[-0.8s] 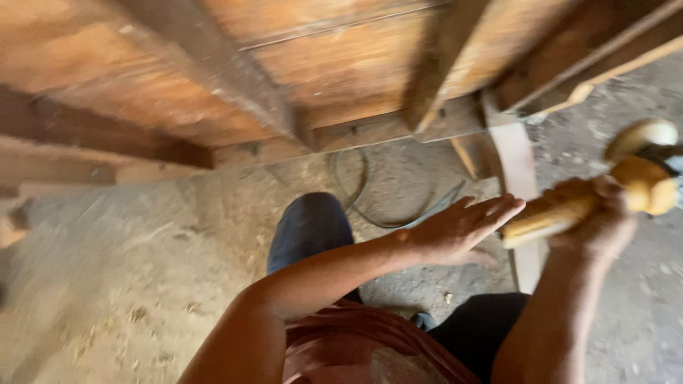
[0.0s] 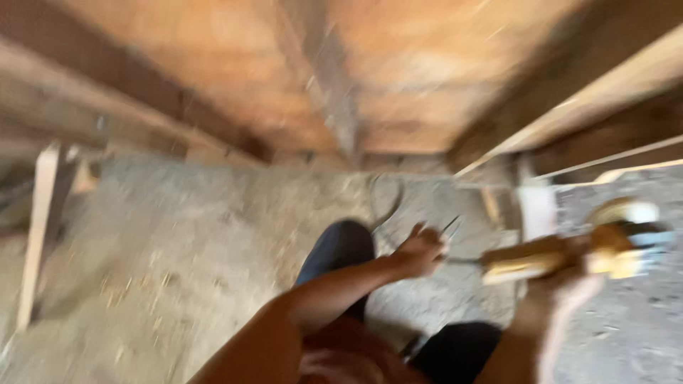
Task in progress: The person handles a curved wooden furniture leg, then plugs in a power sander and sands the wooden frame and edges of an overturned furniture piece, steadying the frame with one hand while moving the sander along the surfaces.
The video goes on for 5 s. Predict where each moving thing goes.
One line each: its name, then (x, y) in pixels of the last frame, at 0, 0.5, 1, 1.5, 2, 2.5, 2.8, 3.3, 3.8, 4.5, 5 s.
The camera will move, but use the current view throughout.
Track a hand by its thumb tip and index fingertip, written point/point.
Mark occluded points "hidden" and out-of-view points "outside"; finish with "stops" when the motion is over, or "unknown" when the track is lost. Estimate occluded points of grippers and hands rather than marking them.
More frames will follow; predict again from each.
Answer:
yellow power sander with cord: (587, 253) (540, 349) hidden hidden hidden hidden hidden hidden outside outside outside
left hand: (444, 259)/(442, 251) (374, 331)/(391, 322) outside unknown
right hand: (579, 244)/(579, 239) (548, 339)/(553, 325) unknown

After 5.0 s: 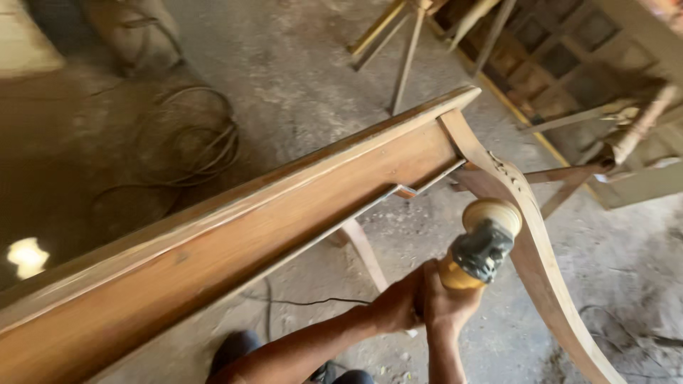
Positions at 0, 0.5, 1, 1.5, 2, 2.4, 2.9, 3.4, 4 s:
yellow power sander with cord: (470, 261) (506, 305) (456, 332) outside outside outside (212, 340) (287, 315) (316, 282)
left hand: (436, 313)/(440, 281) outside/(475, 373) outside/(379, 367) outside outside outside outside outside outside
right hand: (432, 262)/(466, 259) (469, 322)/(468, 310) (432, 364)/(425, 344) outside outside outside outside/(204, 356) (255, 379)/(263, 339) (296, 324)/(297, 301)

